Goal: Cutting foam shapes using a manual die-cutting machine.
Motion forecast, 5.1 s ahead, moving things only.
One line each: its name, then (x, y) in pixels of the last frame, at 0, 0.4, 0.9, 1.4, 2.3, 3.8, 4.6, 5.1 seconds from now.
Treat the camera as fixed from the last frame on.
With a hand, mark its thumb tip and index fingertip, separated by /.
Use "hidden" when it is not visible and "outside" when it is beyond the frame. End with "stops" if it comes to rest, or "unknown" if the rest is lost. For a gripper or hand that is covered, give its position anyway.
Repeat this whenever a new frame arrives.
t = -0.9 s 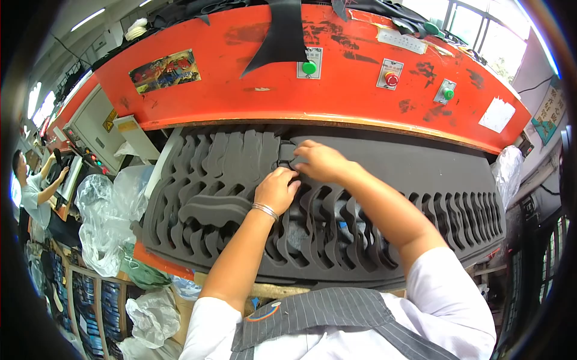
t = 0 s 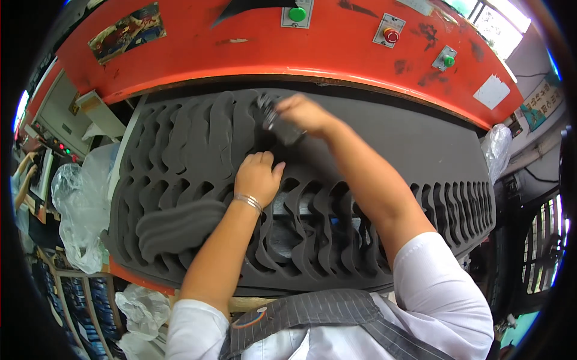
curved metal cutting die: (280, 121) (297, 127) (292, 137) (293, 163) stops
stack of gray cut foam pieces: (179, 228) (179, 228) (179, 228) (179, 228) (179, 228) (444, 249) (513, 235) (482, 176)
left hand: (277, 162)/(266, 160) (274, 135)/(277, 130) (270, 141)/(276, 129) (271, 141)/(273, 125) (320, 296)/(305, 300) (278, 311)/(271, 314) (338, 290)/(325, 298) (310, 272)/(301, 269)
right hand: (277, 123)/(272, 126) (295, 143)/(298, 138) (299, 187)/(300, 142) (300, 191)/(301, 139) (521, 170)/(528, 170) (425, 287)/(453, 272) (513, 228)/(515, 233) (483, 184)/(487, 183)

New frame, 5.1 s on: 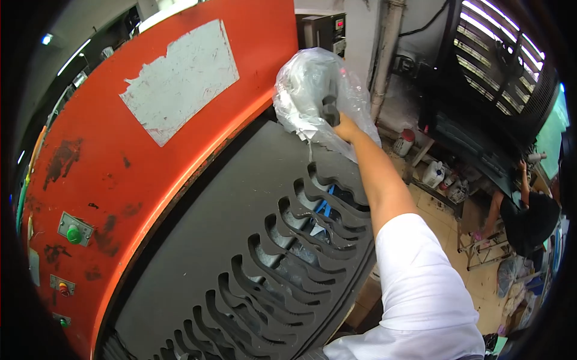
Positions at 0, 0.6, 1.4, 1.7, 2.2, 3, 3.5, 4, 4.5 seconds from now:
curved metal cutting die: (127, 341) (127, 341) (127, 341) (127, 341) (127, 341) (132, 346) (146, 343) (151, 348) outside
stack of gray cut foam pieces: (331, 111) (402, 121) hidden hidden hidden hidden hidden hidden hidden
left hand: outside outside outside outside (170, 358)/(167, 358) (163, 358)/(160, 358) (152, 346)/(147, 337) (151, 347)/(146, 338) outside
right hand: (337, 120)/(345, 106) (395, 123)/(401, 122) (463, 141)/(460, 135) (345, 181)/(334, 160) outside/(147, 355) (135, 354)/(136, 352) (166, 358)/(153, 342) outside/(158, 345) outside/(111, 340)

